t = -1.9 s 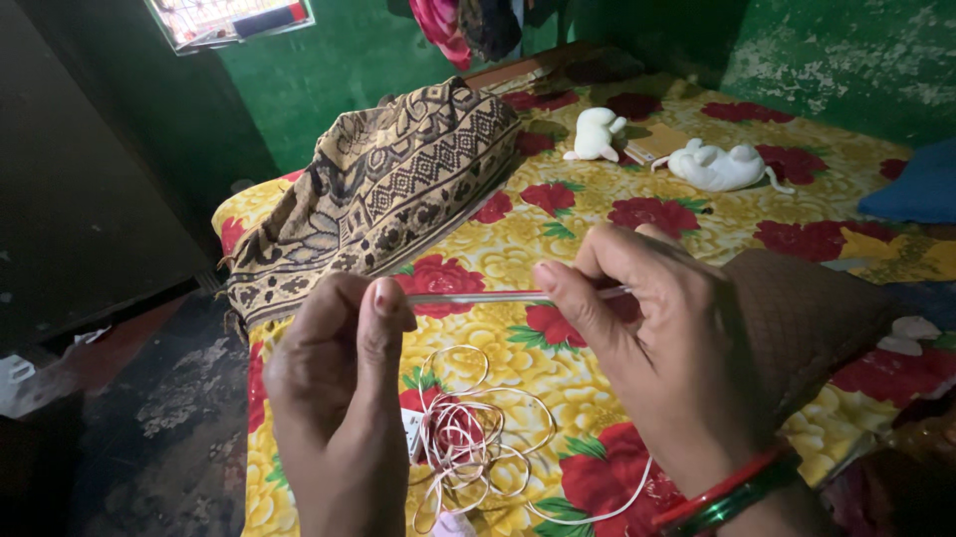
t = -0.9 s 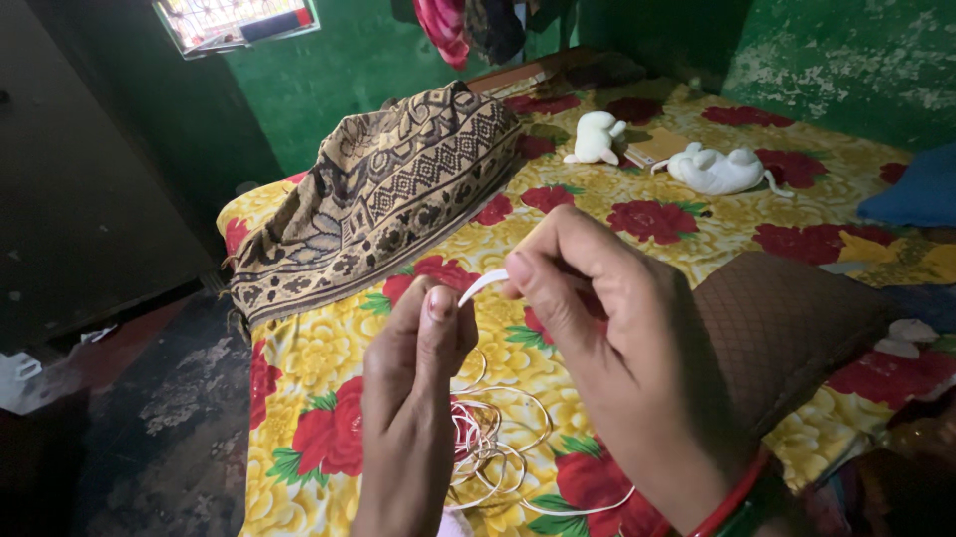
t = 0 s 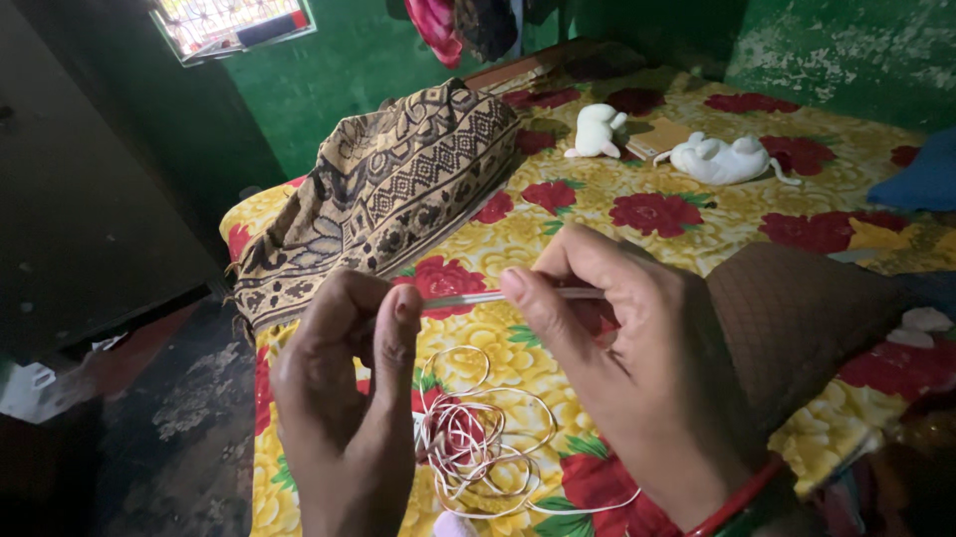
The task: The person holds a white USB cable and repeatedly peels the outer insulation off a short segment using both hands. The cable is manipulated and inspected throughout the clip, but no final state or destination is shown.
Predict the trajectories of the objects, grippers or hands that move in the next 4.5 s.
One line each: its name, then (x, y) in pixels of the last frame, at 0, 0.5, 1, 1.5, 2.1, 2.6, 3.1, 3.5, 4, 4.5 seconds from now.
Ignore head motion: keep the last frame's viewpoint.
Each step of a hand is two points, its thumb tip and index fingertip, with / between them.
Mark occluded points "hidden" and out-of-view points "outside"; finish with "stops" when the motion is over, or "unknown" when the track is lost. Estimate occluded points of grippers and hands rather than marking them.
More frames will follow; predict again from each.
white and red cable: (466, 300) (454, 302) (471, 287) (449, 291) (489, 268) (495, 283) (466, 270) (486, 254) (509, 280) (442, 289)
left hand: (410, 294)/(414, 327) (409, 273)/(415, 306) (410, 278)/(416, 310) (394, 263)/(405, 290) (429, 260)/(436, 294) (469, 272)/(462, 313) (435, 267)/(453, 309) (433, 300)/(451, 328) (445, 297)/(457, 324) (425, 291)/(433, 325)
right hand: (509, 275)/(540, 309) (490, 298)/(541, 327) (518, 258)/(545, 298) (485, 288)/(531, 309) (545, 238)/(585, 269) (528, 247)/(531, 268) (486, 255)/(496, 279) (531, 211)/(542, 248) (463, 287)/(474, 287) (451, 289)/(458, 276)

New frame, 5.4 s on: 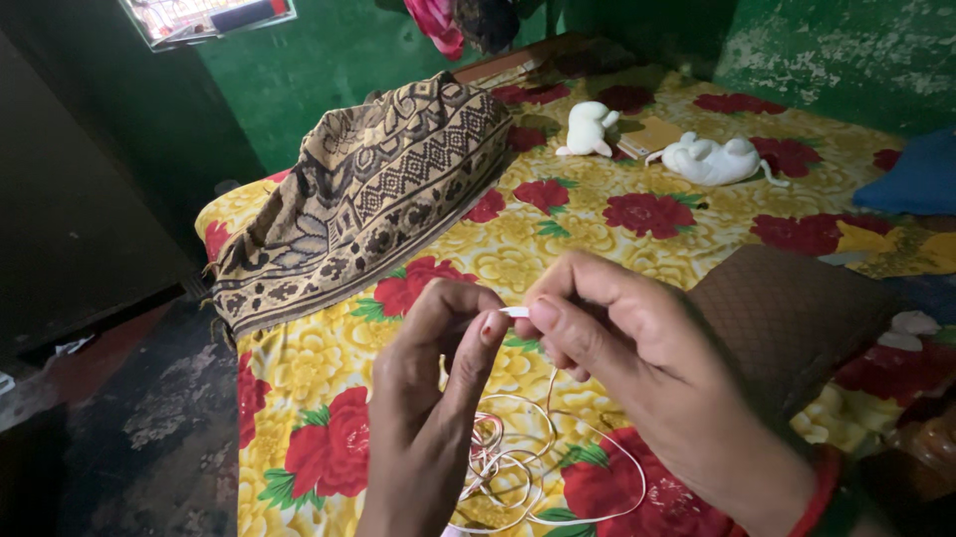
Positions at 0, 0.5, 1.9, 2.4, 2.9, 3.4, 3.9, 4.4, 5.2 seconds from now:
white and red cable: (515, 312) (529, 297) (488, 300) (448, 309) (451, 317) (463, 317) (501, 291) (495, 281) (530, 305)
left hand: (499, 319)/(506, 323) (497, 310)/(517, 304) (416, 302)/(431, 345) (376, 295)/(391, 334) (372, 306)/(381, 356) (365, 301)/(375, 354) (397, 282)/(402, 346) (383, 270)/(394, 327) (432, 287)/(444, 336)
right hand: (541, 310)/(535, 342) (589, 303)/(570, 331) (550, 281)/(571, 307) (513, 304)/(549, 328) (521, 307)/(583, 332) (534, 290)/(587, 340) (601, 247)/(645, 316) (594, 236)/(630, 303) (491, 311)/(505, 309)

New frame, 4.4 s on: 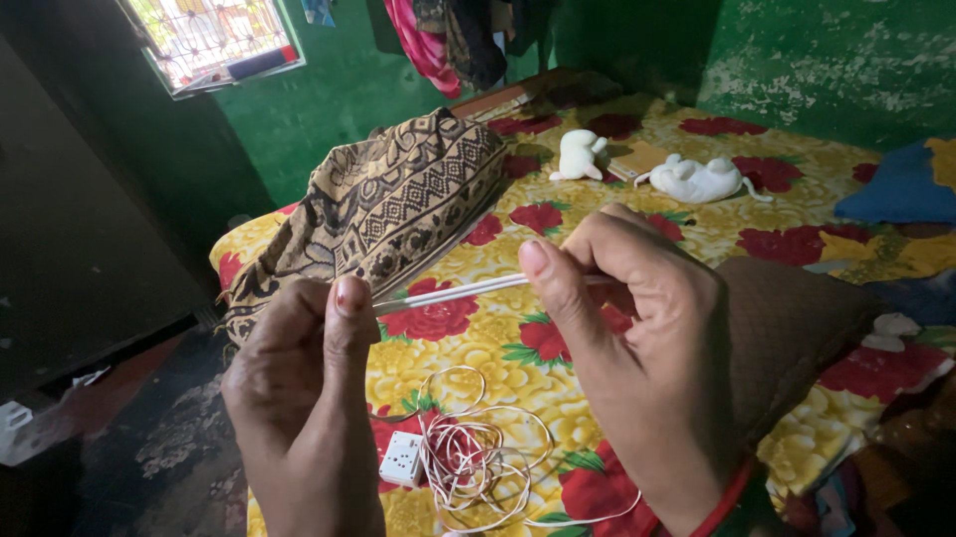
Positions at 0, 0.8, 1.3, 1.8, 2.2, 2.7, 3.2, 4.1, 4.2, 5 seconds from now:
white and red cable: (451, 292) (483, 312) (473, 315) (502, 320) (465, 322) (473, 311) (472, 324) (490, 321) (482, 316) (487, 314)
left hand: (353, 286)/(364, 337) (398, 300)/(411, 344) (403, 308)/(440, 329) (436, 325)/(443, 345) (421, 323)/(449, 368) (424, 338)/(451, 373) (419, 337)/(421, 359) (425, 329)/(430, 369) (412, 316)/(418, 358) (393, 287)/(411, 340)
right hand: (534, 249)/(572, 307) (444, 317)/(459, 316) (445, 320)/(457, 314) (451, 316)/(467, 330) (483, 307)/(494, 331) (518, 290)/(524, 313) (518, 316)/(532, 327) (548, 312)/(563, 319) (550, 305)/(566, 317) (574, 322)/(596, 344)

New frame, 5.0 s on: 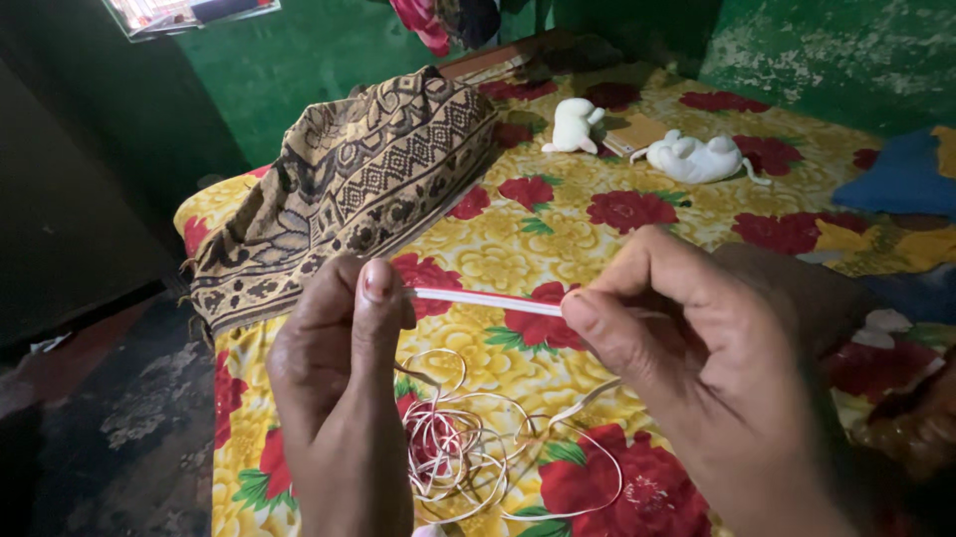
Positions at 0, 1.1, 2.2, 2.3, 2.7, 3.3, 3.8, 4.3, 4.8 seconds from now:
white and red cable: (485, 300) (519, 308) (517, 305) (511, 307) (476, 336) (500, 307) (490, 319) (483, 320) (425, 339)
left hand: (379, 264)/(399, 325) (431, 299)/(431, 362) (399, 314)/(406, 373) (406, 313)/(419, 352) (460, 318)/(451, 371) (440, 333)/(468, 386) (423, 323)/(416, 375) (414, 322)/(403, 363) (373, 312)/(386, 345)
right hand: (581, 312)/(604, 338) (600, 274)/(650, 323) (652, 245)/(641, 264) (624, 248)/(621, 290) (499, 312)/(496, 333) (560, 276)/(568, 303) (548, 298)/(580, 322) (547, 285)/(578, 325) (479, 344)/(541, 393)

